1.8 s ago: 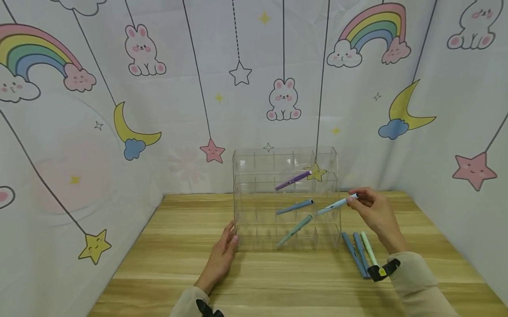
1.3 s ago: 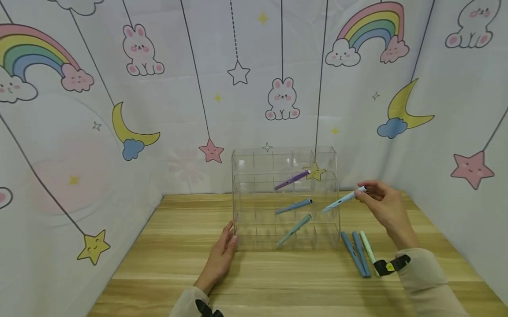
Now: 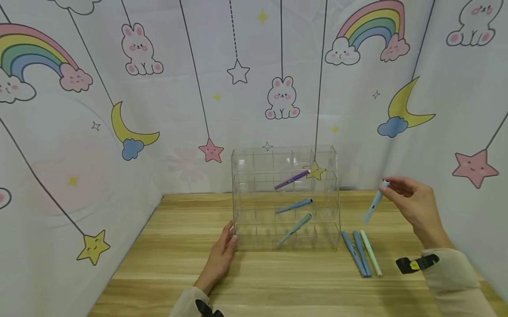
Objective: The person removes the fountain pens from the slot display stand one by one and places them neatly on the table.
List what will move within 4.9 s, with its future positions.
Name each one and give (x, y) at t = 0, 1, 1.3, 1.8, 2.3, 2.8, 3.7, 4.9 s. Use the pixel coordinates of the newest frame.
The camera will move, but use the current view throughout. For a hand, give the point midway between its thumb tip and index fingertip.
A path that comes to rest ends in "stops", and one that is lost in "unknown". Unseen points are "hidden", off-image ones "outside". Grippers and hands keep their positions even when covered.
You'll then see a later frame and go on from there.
light blue fountain pen: (375, 203) (385, 239) (382, 247) (381, 252) stops
right hand: (375, 184) (372, 209) (369, 216) (366, 223) (363, 227) (362, 228) (362, 212) (334, 179)

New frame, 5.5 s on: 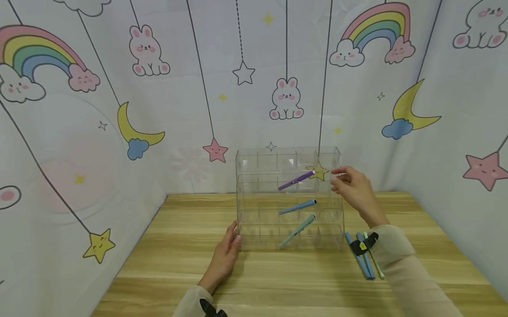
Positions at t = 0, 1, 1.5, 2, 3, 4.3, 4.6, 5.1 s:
purple fountain pen: (297, 180) (296, 181) (297, 179) (304, 177) (324, 172) (366, 190) (375, 199) (384, 211)
right hand: (325, 175) (301, 171) (302, 173) (309, 171) (333, 163) (369, 172) (373, 178) (378, 187)

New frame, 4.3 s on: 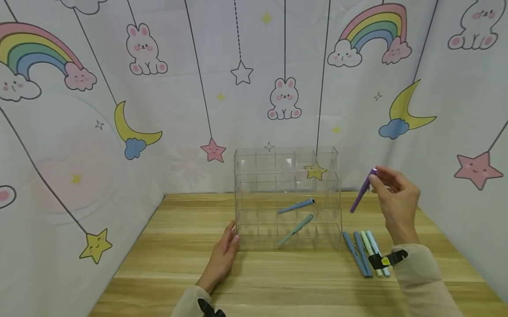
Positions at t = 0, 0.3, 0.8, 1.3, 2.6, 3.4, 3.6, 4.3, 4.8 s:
purple fountain pen: (364, 189) (372, 198) (382, 210) (384, 226) (385, 254) stops
right hand: (366, 172) (371, 178) (375, 186) (374, 200) (371, 229) (372, 231) (373, 229) (370, 211) (360, 201)

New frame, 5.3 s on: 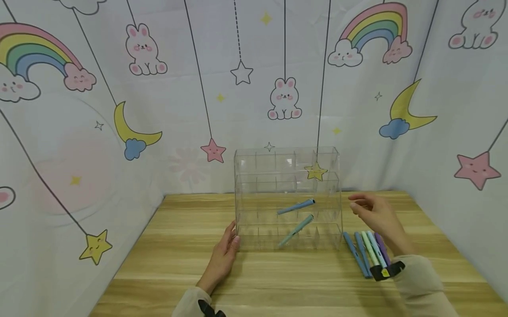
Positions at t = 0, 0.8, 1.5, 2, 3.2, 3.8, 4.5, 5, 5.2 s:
teal green fountain pen: (297, 230) (297, 230) (297, 230) (297, 229) (307, 221) (330, 222) (362, 231) (384, 236) (391, 241)
right hand: (342, 200) (321, 208) (308, 215) (302, 216) (312, 208) (333, 204) (359, 206) (373, 206) (376, 208)

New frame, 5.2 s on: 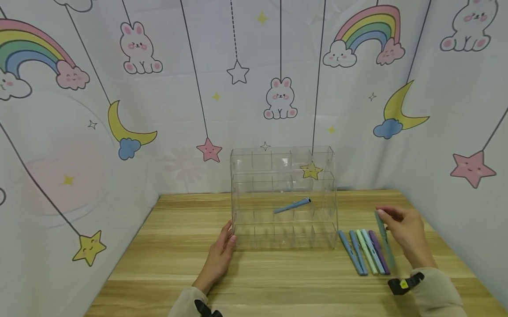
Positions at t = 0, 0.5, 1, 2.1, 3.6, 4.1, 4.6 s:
teal green fountain pen: (385, 239) (391, 249) (391, 251) (385, 251) (385, 251) (379, 244) (379, 244)
right hand: (371, 207) (377, 219) (377, 224) (373, 227) (372, 227) (371, 216) (360, 202)

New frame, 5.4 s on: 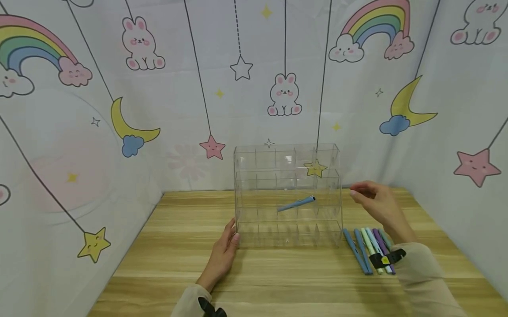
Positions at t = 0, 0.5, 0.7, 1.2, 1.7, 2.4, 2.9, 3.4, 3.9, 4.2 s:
right hand: (343, 189) (323, 188) (317, 188) (309, 191) (303, 196) stops

